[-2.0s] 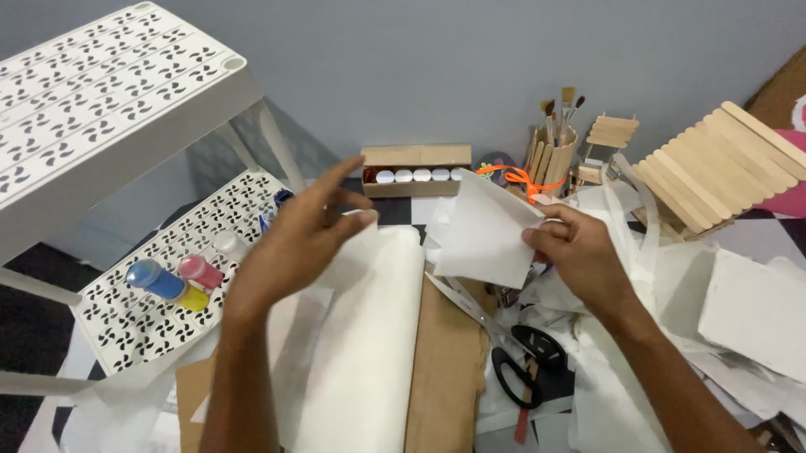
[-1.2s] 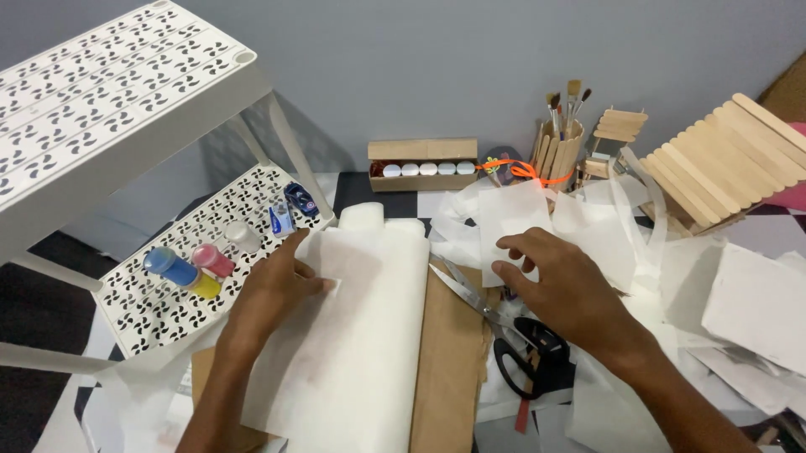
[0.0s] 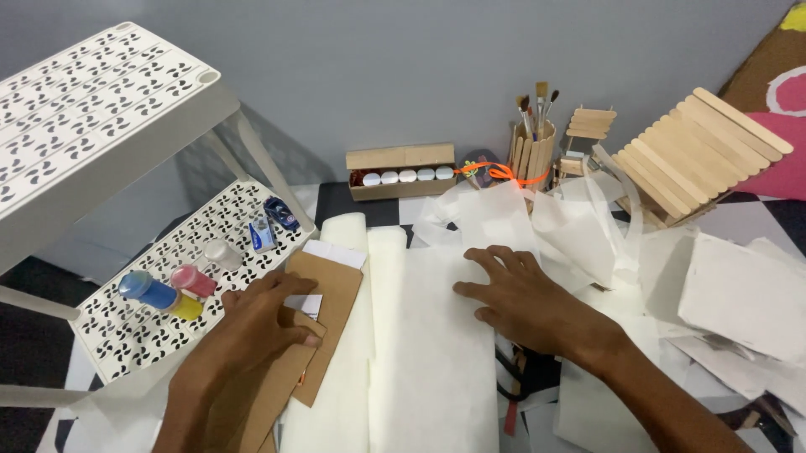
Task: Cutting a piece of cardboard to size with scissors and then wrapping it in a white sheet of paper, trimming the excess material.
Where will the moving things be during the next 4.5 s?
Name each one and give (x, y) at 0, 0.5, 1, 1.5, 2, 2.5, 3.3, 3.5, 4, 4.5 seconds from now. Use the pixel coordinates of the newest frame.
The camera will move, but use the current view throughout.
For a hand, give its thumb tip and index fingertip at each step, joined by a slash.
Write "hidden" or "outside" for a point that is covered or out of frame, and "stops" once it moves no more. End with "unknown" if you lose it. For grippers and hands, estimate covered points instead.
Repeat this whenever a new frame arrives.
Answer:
brown cardboard rectangle: (277, 377) (301, 303) (461, 193) (438, 159) (432, 179) (404, 157) (474, 174) (468, 176) (364, 117) (364, 121)
black-handled scissors: (509, 372) (509, 372) (509, 372) (509, 372) (507, 360) (597, 259) (654, 140) (654, 141) (514, 200) (509, 188)
left hand: (309, 341)/(315, 290) (302, 261)/(315, 253) (402, 108)/(367, 84) (438, 177)/(427, 158) (419, 194)/(425, 169) (369, 172)/(338, 141) (400, 191)/(410, 168) (424, 197)/(438, 176) (317, 158)/(330, 142) (328, 163)/(347, 147)
right hand: (486, 310)/(457, 290) (454, 304)/(435, 266) (488, 241)/(484, 236) (513, 298)/(509, 302) (501, 374)/(498, 333) (614, 304)/(602, 234) (563, 185)/(599, 144) (557, 188)/(591, 145) (479, 256)/(481, 204) (485, 252)/(484, 209)

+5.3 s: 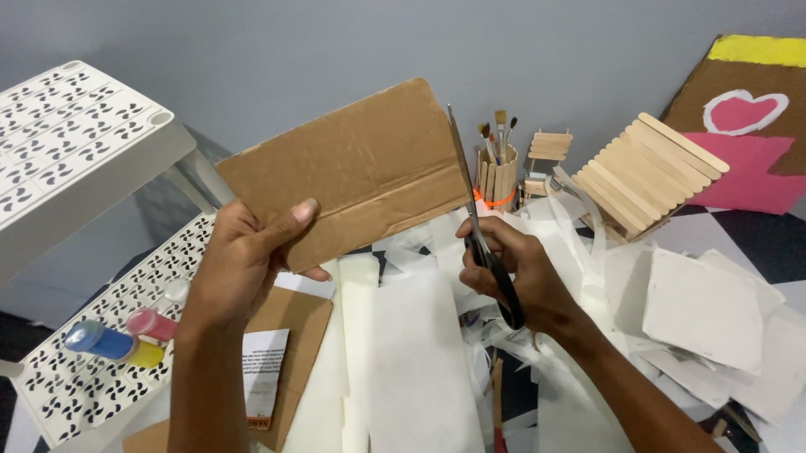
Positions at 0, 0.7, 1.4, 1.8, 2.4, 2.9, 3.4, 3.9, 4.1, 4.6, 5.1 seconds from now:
brown cardboard rectangle: (346, 174) (361, 187) (389, 214) (426, 265) (416, 286) (468, 192) (383, 168) (345, 156) (348, 157) (361, 173) (382, 192)
black-handled scissors: (477, 233) (483, 226) (519, 200) (530, 199) (540, 194) (634, 176) (543, 198) (478, 229) (475, 228) (473, 247) (486, 255)
left hand: (313, 208)/(333, 198) (328, 212)/(340, 206) (360, 228)/(361, 221) (410, 260)/(401, 249) (427, 269)/(416, 267) (392, 226)/(409, 231) (308, 172)/(337, 181) (267, 172)/(293, 162) (273, 173)/(299, 163) (302, 179)/(319, 171) (333, 185)/(351, 191)
right hand: (459, 271)/(458, 245) (466, 268)/(466, 234) (496, 236)/(490, 206) (479, 260)/(501, 194) (493, 245)/(502, 191) (567, 195)/(599, 171) (509, 227)/(510, 189) (459, 279)/(458, 233) (457, 277)/(456, 234) (457, 287)/(458, 259) (467, 289)/(469, 265)

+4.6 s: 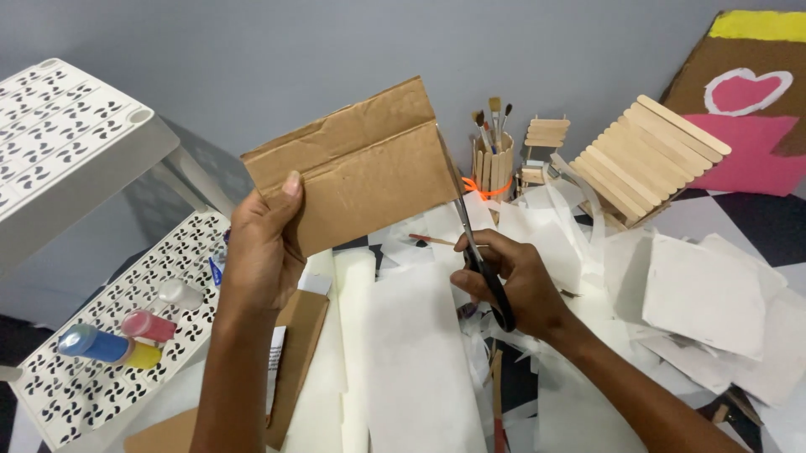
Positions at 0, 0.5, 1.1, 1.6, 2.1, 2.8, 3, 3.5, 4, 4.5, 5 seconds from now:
brown cardboard rectangle: (353, 167) (375, 188) (408, 228) (409, 243) (421, 269) (465, 216) (455, 222) (448, 235) (461, 261) (457, 233) (325, 194)
black-handled scissors: (470, 239) (483, 247) (498, 254) (495, 254) (553, 210) (581, 216) (570, 221) (544, 241) (581, 214) (585, 212) (510, 297)
left hand: (292, 175)/(310, 167) (324, 180)/(343, 186) (364, 214)/(367, 238) (367, 219)/(369, 242) (390, 241)/(377, 267) (437, 239)/(443, 219) (464, 256)/(468, 232) (436, 273)/(432, 257) (420, 294)/(416, 288) (400, 254)/(406, 230) (325, 249)/(311, 215)
right hand: (455, 280)/(455, 251) (465, 282)/(466, 257) (479, 278)/(472, 259) (477, 278)/(469, 262) (516, 241)/(522, 215) (523, 256)/(540, 218) (513, 267)/(530, 227) (517, 280)/(518, 235) (532, 253)/(543, 219) (536, 247)/(549, 214) (530, 337)/(526, 295)

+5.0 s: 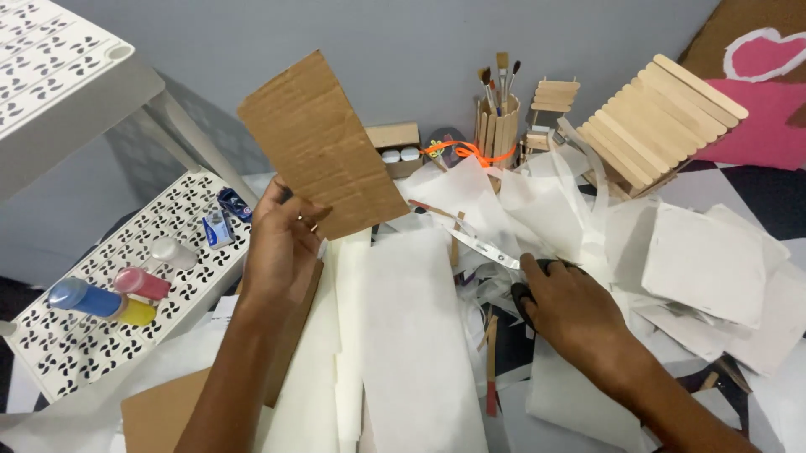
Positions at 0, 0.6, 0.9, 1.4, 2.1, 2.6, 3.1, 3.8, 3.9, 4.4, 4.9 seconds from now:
brown cardboard rectangle: (322, 146) (312, 160) (304, 173) (338, 259) (289, 314) stops
black-handled scissors: (510, 263) (511, 287) (511, 287) (511, 287) (511, 287) (511, 287) (525, 307) (588, 318) (585, 326) (597, 344) (593, 346)
large white paper sheet: (418, 340) (418, 340) (406, 328) (495, 240) (607, 231) (494, 112) (432, 161) (416, 204) (415, 200) (443, 190) (459, 198)
left hand: (322, 208)/(308, 172) (295, 211)/(289, 183) (291, 218)/(281, 188) (287, 244)/(312, 222) (500, 94)/(490, 42) outside (349, 22)/outside (356, 125)/(375, 91) (354, 121)/(373, 88) (375, 122)/(402, 84) (395, 115)/(422, 74)
right hand: (528, 304)/(526, 263) (388, 416)/(382, 416) (456, 368)/(436, 366) (637, 218)/(661, 216) outside (573, 227)/(548, 250) (533, 331)/(531, 286) (628, 351)/(569, 318) (640, 377)/(573, 325) (617, 396)/(584, 331) (607, 396)/(579, 332)

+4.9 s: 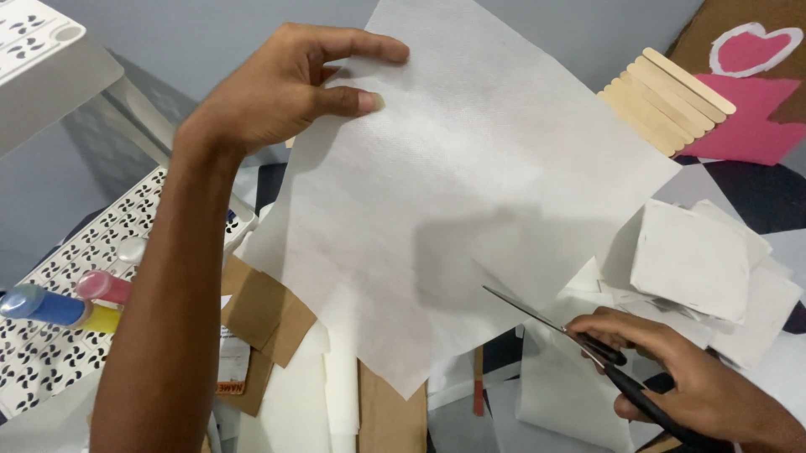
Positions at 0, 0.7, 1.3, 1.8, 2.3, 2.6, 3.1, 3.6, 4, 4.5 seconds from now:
black-handled scissors: (582, 344) (573, 336) (522, 320) (514, 344) (506, 341) (504, 335) (498, 335) (487, 320) (486, 306) (472, 272)
large white paper sheet: (447, 195) (442, 202) (392, 234) (399, 238) (394, 244) (397, 244) (397, 258) stops
left hand: (379, 105)/(407, 61) (389, 107)/(416, 57) (495, 305)/(462, 278) (450, 289)/(472, 264) (443, 298)/(461, 276) (445, 304)/(457, 284) (461, 323)/(461, 305) (478, 337)/(471, 315) (482, 336)/(485, 323) (489, 324)/(490, 306)
right hand: (595, 394)/(567, 329) (593, 378)/(567, 334) (538, 350)/(516, 316) (530, 379)/(499, 349) (515, 380)/(500, 348) (517, 374)/(498, 348) (506, 366)/(491, 344) (495, 349)/(484, 332) (491, 334)/(483, 317) (476, 300)/(471, 279)

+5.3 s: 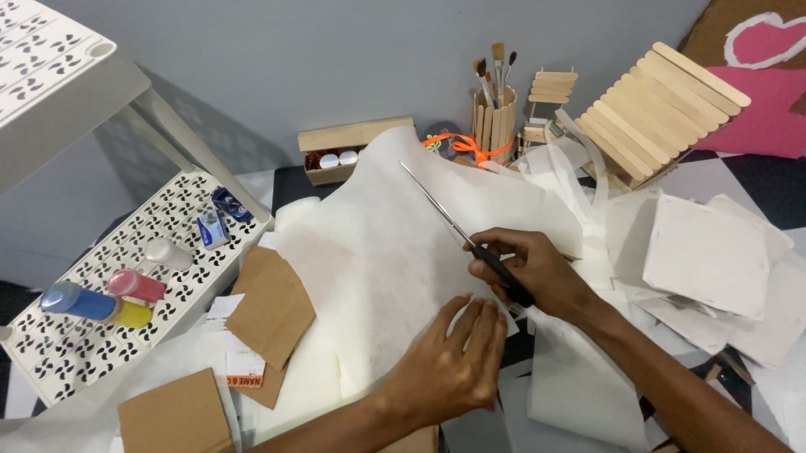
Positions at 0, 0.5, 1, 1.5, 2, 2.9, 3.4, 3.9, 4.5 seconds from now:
brown cardboard rectangle: (271, 308) (271, 308) (271, 308) hidden hidden (291, 292) (292, 274) (375, 260) (400, 205)
black-handled scissors: (465, 239) (465, 228) (471, 222) (480, 246) (472, 252) hidden hidden hidden hidden
large white paper sheet: (397, 264) (401, 276) (418, 293) (288, 247) (256, 256) (466, 233) (449, 270) (456, 230) (475, 209)
left hand: (487, 345)/(498, 318) (511, 347)/(512, 337) (524, 380)/(524, 366) (179, 233)/(199, 212) (169, 164)/(159, 157) (266, 263)/(256, 237) (287, 262)/(285, 254) (334, 227)/(360, 219) (367, 181)/(386, 176)
right hand: (469, 266)/(466, 257) (467, 256)/(468, 245) (465, 243)/(471, 238) (494, 268)/(493, 244) (462, 246)/(450, 243) (507, 213)/(507, 187) (497, 219)/(483, 232) (478, 239)/(468, 257) (487, 231)/(470, 245)

